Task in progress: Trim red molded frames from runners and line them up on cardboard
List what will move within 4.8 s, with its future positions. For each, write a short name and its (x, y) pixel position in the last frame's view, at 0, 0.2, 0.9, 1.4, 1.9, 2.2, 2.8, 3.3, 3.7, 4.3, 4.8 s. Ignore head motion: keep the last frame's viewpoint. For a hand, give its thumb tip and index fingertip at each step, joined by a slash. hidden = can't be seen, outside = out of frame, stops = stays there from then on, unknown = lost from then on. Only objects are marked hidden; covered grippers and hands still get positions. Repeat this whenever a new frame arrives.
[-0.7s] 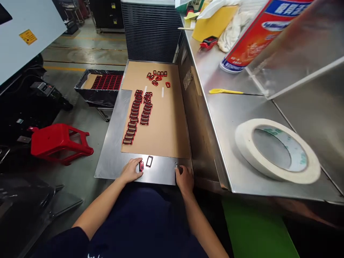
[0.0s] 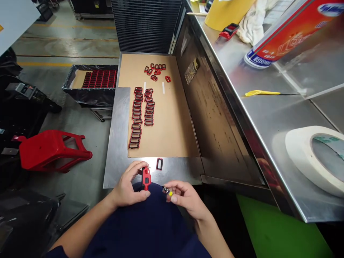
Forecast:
red and black molded frame: (146, 178) (146, 181) (149, 185) (150, 190) (150, 189) (150, 190) (151, 190) (150, 188) (152, 145) (152, 128) (150, 127)
small metal clipper with yellow tab: (168, 192) (166, 191) (157, 187) (160, 196) (162, 197) (162, 196) (160, 197) (162, 196) (166, 191) (169, 185) (169, 184)
left hand: (148, 190)/(148, 164) (147, 192)/(148, 166) (148, 197)/(150, 167) (148, 204)/(152, 172) (152, 211)/(153, 171) (152, 212)/(153, 172) (152, 213)/(154, 174) (150, 209)/(152, 174) (157, 152)/(150, 142) (152, 132)/(150, 127) (160, 151)/(164, 142)
right hand: (171, 197)/(164, 186) (166, 199)/(162, 188) (156, 192)/(153, 185) (160, 202)/(161, 200) (157, 207)/(158, 203) (156, 205)/(157, 203) (156, 205)/(160, 206) (162, 200)/(169, 205) (167, 194)/(172, 199) (171, 186)/(172, 191) (170, 185)/(172, 191)

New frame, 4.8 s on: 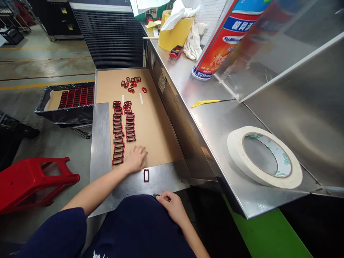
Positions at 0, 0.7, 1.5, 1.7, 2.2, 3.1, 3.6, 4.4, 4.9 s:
red and black molded frame: (146, 176) (145, 178) (138, 196) (138, 202) (139, 211) (139, 210) (138, 207) (138, 155) (133, 148)
small metal clipper with yellow tab: (157, 196) (154, 197) (147, 204) (147, 209) (148, 213) (147, 216) (143, 215) (163, 175) (163, 175)
left hand: (145, 163)/(147, 153) (145, 186)/(148, 178) (140, 216)/(136, 201) (143, 224)/(138, 198) (143, 233)/(140, 192) (143, 233)/(141, 191) (142, 232)/(141, 189) (143, 160)/(135, 153) (133, 151)/(130, 148)
right hand: (157, 197)/(161, 203) (156, 199)/(156, 205) (152, 210)/(147, 209) (150, 215)/(149, 214) (146, 222)/(143, 221) (144, 224)/(140, 223) (144, 219)/(145, 228) (163, 177)/(164, 179) (165, 177)/(164, 178)

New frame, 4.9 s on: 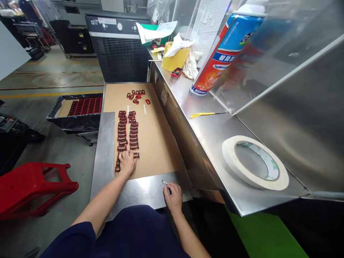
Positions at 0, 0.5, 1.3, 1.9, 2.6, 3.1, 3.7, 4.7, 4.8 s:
left hand: (135, 158)/(133, 155) (135, 153)/(132, 149) (114, 140)/(114, 136) (115, 140)/(115, 136) (117, 140)/(117, 137) stops
right hand: (166, 186)/(166, 187) (166, 188)/(168, 189) (137, 123)/(140, 118) (129, 118)/(132, 112) (130, 117)/(132, 113) (131, 116)/(134, 112) (131, 126)/(130, 121) stops

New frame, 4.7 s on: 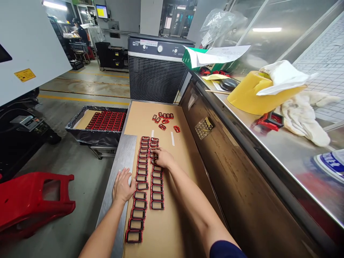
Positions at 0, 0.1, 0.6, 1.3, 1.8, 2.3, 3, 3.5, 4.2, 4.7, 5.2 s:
red and black molded frame: (157, 196) (157, 196) (157, 196) (157, 196) (156, 194) (153, 189) stops
red and black molded frame: (157, 205) (157, 205) (157, 205) (157, 205) (156, 203) (154, 196) (155, 195) (155, 195) (153, 195) stops
left hand: (133, 179)/(132, 174) (133, 180)/(133, 174) (133, 181)/(133, 175) (131, 179)/(133, 174) (133, 179)/(133, 174) (133, 179)/(133, 174) (130, 173)/(130, 164) (138, 150)/(138, 145) (134, 169)/(135, 161) (128, 189)/(127, 175) (131, 235)/(128, 210)
right hand: (156, 160)/(154, 151) (155, 159)/(154, 150) (155, 155)/(156, 150) (158, 178)/(164, 165) (156, 212)/(156, 175) (154, 205)/(152, 170) (155, 166)/(162, 157) (157, 156)/(161, 149) (159, 177)/(162, 166) (154, 194)/(166, 176) (137, 239)/(146, 210)

